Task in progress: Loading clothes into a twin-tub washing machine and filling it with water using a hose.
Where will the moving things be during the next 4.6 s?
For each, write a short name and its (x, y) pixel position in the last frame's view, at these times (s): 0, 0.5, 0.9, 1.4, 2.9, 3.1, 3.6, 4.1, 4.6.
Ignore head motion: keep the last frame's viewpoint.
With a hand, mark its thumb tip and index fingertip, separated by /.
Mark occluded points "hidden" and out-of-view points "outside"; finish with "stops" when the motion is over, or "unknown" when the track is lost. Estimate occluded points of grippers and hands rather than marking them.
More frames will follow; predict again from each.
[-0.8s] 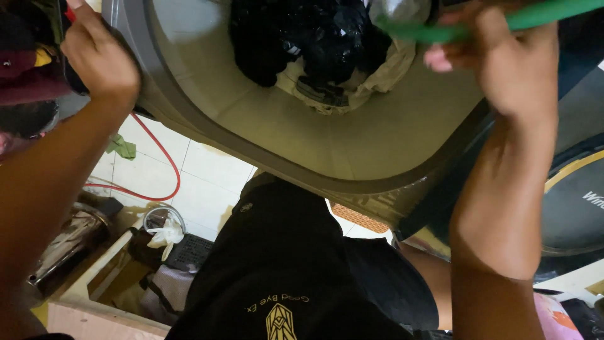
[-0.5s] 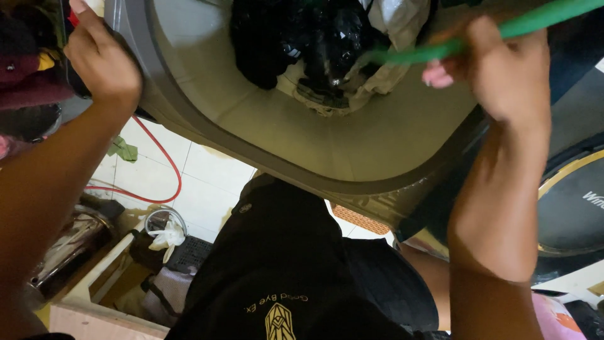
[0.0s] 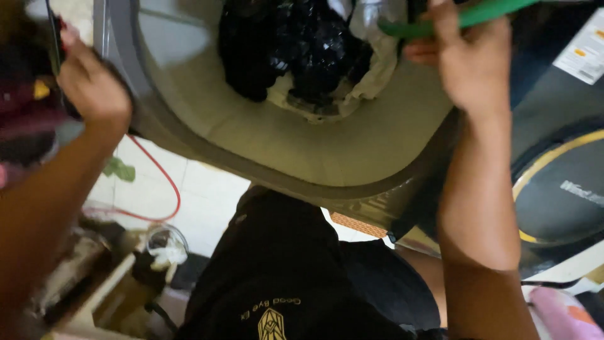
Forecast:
green water hose: (467, 17) outside outside outside (440, 65) stops
left hand: (68, 35)/(98, 57) (61, 35)/(85, 51) (61, 32)/(91, 55) (61, 34)/(90, 51) (66, 35)/(111, 46) (64, 34)/(110, 60) (68, 32)/(100, 69) (76, 34)/(99, 72) (74, 36)/(111, 65)
right hand: (436, 2)/(423, 23) (437, 40)/(435, 0) (463, 33)/outside (486, 1)/(475, 4) (525, 170)/(567, 163) (524, 169)/(562, 154) (516, 144)/(563, 127) (524, 142)/(542, 130) (519, 153)/(530, 141)

